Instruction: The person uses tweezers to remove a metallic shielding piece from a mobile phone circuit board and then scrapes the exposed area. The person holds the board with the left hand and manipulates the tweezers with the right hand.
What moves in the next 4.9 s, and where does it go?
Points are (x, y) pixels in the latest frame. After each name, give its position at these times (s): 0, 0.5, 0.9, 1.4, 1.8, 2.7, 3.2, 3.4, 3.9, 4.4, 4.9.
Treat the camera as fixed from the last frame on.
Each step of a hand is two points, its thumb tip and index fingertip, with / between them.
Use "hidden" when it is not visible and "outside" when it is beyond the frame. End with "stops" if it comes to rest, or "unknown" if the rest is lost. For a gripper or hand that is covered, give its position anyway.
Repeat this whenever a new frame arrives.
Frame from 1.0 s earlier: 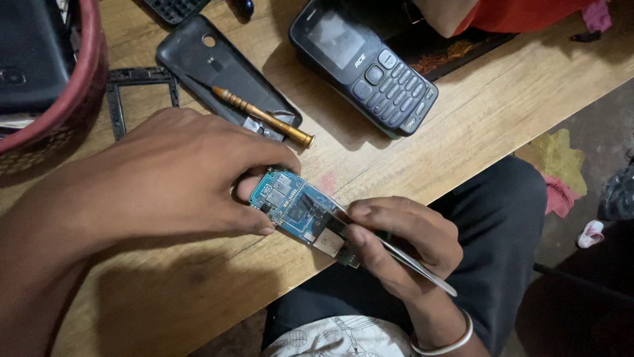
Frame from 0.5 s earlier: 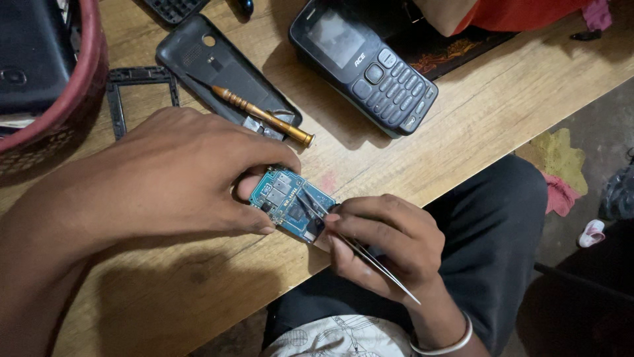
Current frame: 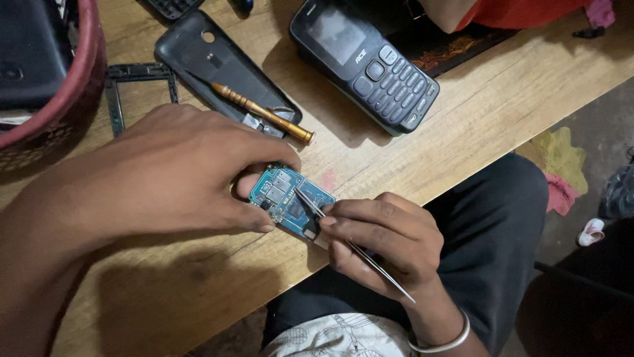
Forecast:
left hand: (264, 228)/(278, 164) (271, 228)/(280, 166) (275, 231)/(291, 162) (271, 229)/(284, 163) (273, 229)/(289, 161) (274, 229)/(288, 159) (274, 227)/(288, 158) (272, 227)/(288, 158) (266, 226)/(279, 165) (270, 227)/(286, 162) (263, 226)/(279, 168)
right hand: (330, 237)/(331, 220) (327, 238)/(329, 221) (327, 238)/(328, 223) (327, 239)/(329, 225) (328, 235)/(331, 220) (325, 238)/(325, 218) (320, 243)/(321, 223) (319, 245)/(320, 226) (327, 234)/(330, 216) (330, 230)/(338, 215) (331, 236)/(338, 221)

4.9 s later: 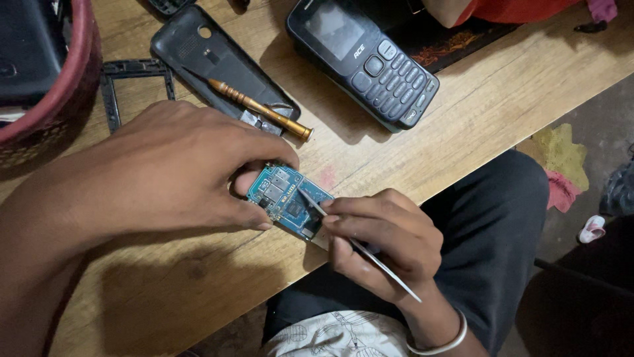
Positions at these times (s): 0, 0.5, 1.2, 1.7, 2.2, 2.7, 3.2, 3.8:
metal tweezers: (360, 246) (358, 243) (354, 241) (357, 240) (352, 234) (350, 241) (361, 237) (354, 234)
right hand: (329, 234)/(336, 219) (325, 229)/(331, 215) (326, 232)/(330, 215) (327, 228)/(332, 212) (324, 226)/(327, 211) (324, 230)/(330, 214) (329, 220)/(336, 209) (330, 223)/(336, 209)

